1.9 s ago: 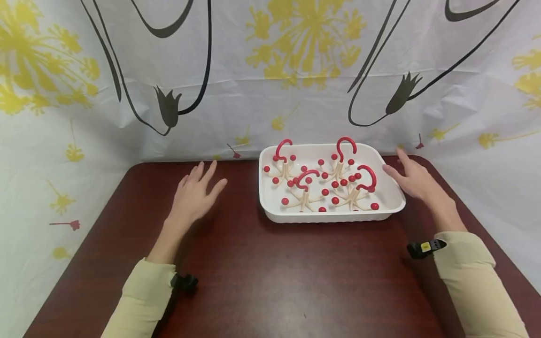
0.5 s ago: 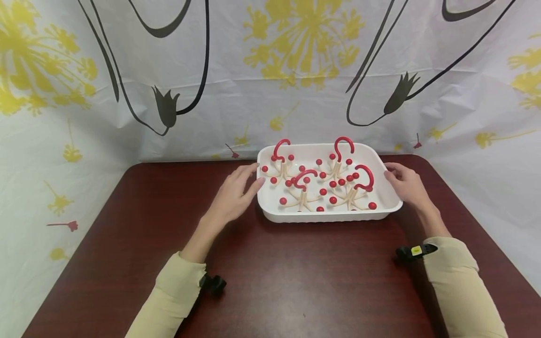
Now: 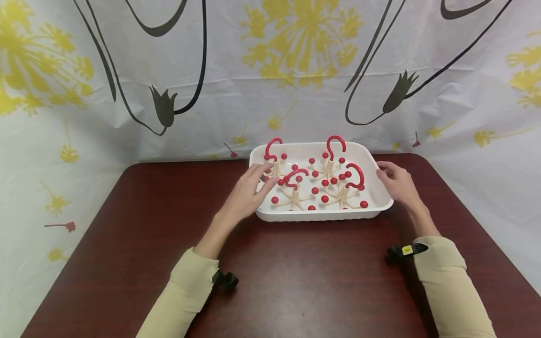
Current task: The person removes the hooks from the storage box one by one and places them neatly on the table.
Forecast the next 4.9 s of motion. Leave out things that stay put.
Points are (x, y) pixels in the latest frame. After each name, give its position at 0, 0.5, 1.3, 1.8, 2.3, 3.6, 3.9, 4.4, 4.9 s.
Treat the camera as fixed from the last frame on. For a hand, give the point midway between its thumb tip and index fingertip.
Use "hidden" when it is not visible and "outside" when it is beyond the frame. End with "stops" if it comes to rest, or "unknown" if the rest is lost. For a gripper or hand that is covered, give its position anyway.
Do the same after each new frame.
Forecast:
red and cream multi-prong hook: (295, 192) (295, 192) (291, 191) (290, 184) (280, 176) (227, 165) (222, 168) (225, 168) (227, 168)
left hand: (280, 174) (297, 175) (295, 175) (291, 166) (279, 159) (218, 147) (213, 150) (218, 153) (222, 152)

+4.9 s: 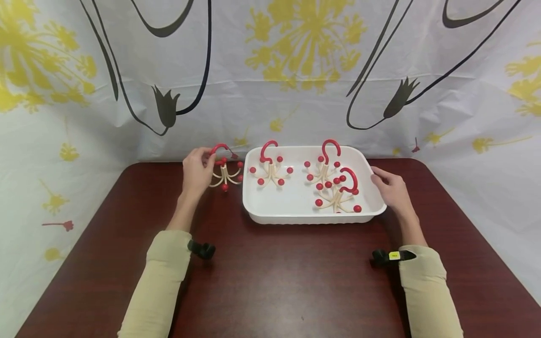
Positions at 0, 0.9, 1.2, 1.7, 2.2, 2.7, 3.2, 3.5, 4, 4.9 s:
red and cream multi-prong hook: (271, 165) (271, 165) (271, 165) (271, 165) (271, 165) (272, 166) (272, 166) (272, 166) (270, 161) (249, 141)
left hand: (218, 153) (217, 150) (224, 148) (246, 152) (260, 152) (268, 154) (271, 152) (270, 153) (268, 147) (243, 127)

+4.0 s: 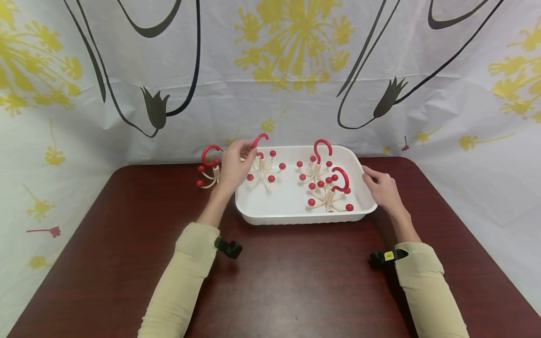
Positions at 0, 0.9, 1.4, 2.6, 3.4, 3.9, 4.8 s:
red and cream multi-prong hook: (262, 161) (240, 141) (216, 139) (171, 155) (175, 175) (179, 177) (180, 176)
left hand: (260, 148) (234, 128) (207, 123) (159, 139) (166, 161) (170, 166) (162, 160)

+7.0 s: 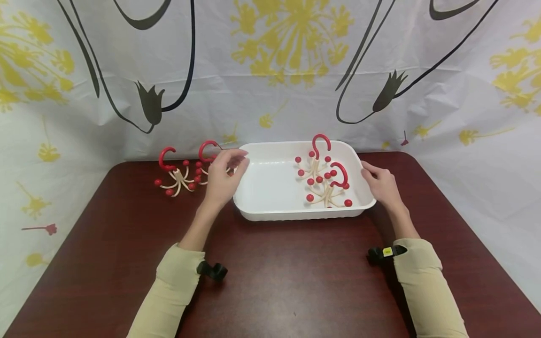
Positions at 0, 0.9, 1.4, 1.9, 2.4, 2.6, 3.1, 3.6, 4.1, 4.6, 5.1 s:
red and cream multi-prong hook: (329, 189) (329, 189) (329, 189) (329, 189) (330, 189) (331, 189) (332, 186) (325, 179) (316, 177) (295, 181) (269, 179)
left hand: (251, 157) (300, 168) (326, 179) (342, 181) (351, 184) (351, 185) (349, 180) (339, 171) (326, 164) (303, 160) (280, 153)

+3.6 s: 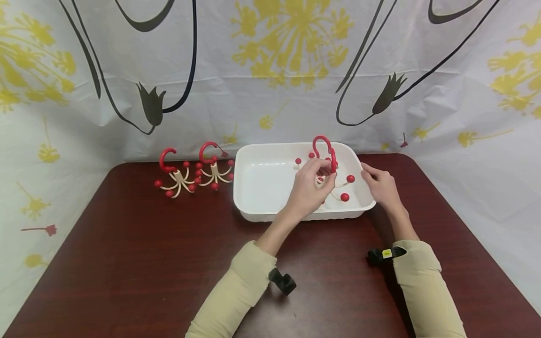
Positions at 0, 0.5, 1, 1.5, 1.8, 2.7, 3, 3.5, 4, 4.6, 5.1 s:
red and cream multi-prong hook: (325, 180) (316, 178) (295, 182) (269, 181) (256, 178) (217, 180) (204, 186) (177, 188) (157, 194) (149, 197) (152, 201)
left hand: (340, 173) (327, 166) (303, 161) (281, 154) (267, 150) (223, 153) (206, 157) (173, 162) (151, 168) (141, 176) (142, 181)

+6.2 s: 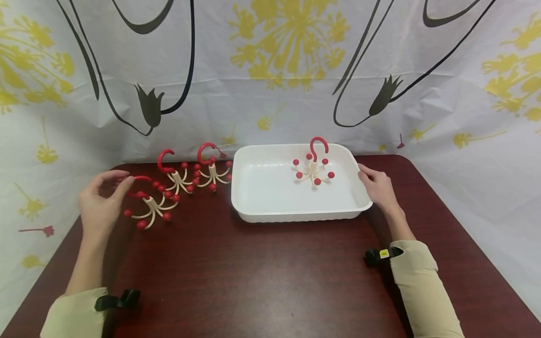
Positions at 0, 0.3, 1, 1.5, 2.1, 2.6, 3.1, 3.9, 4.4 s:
left hand: (133, 176) (136, 171) (156, 167) (185, 165) (223, 166) (250, 165) (272, 165) (303, 160) (316, 157)

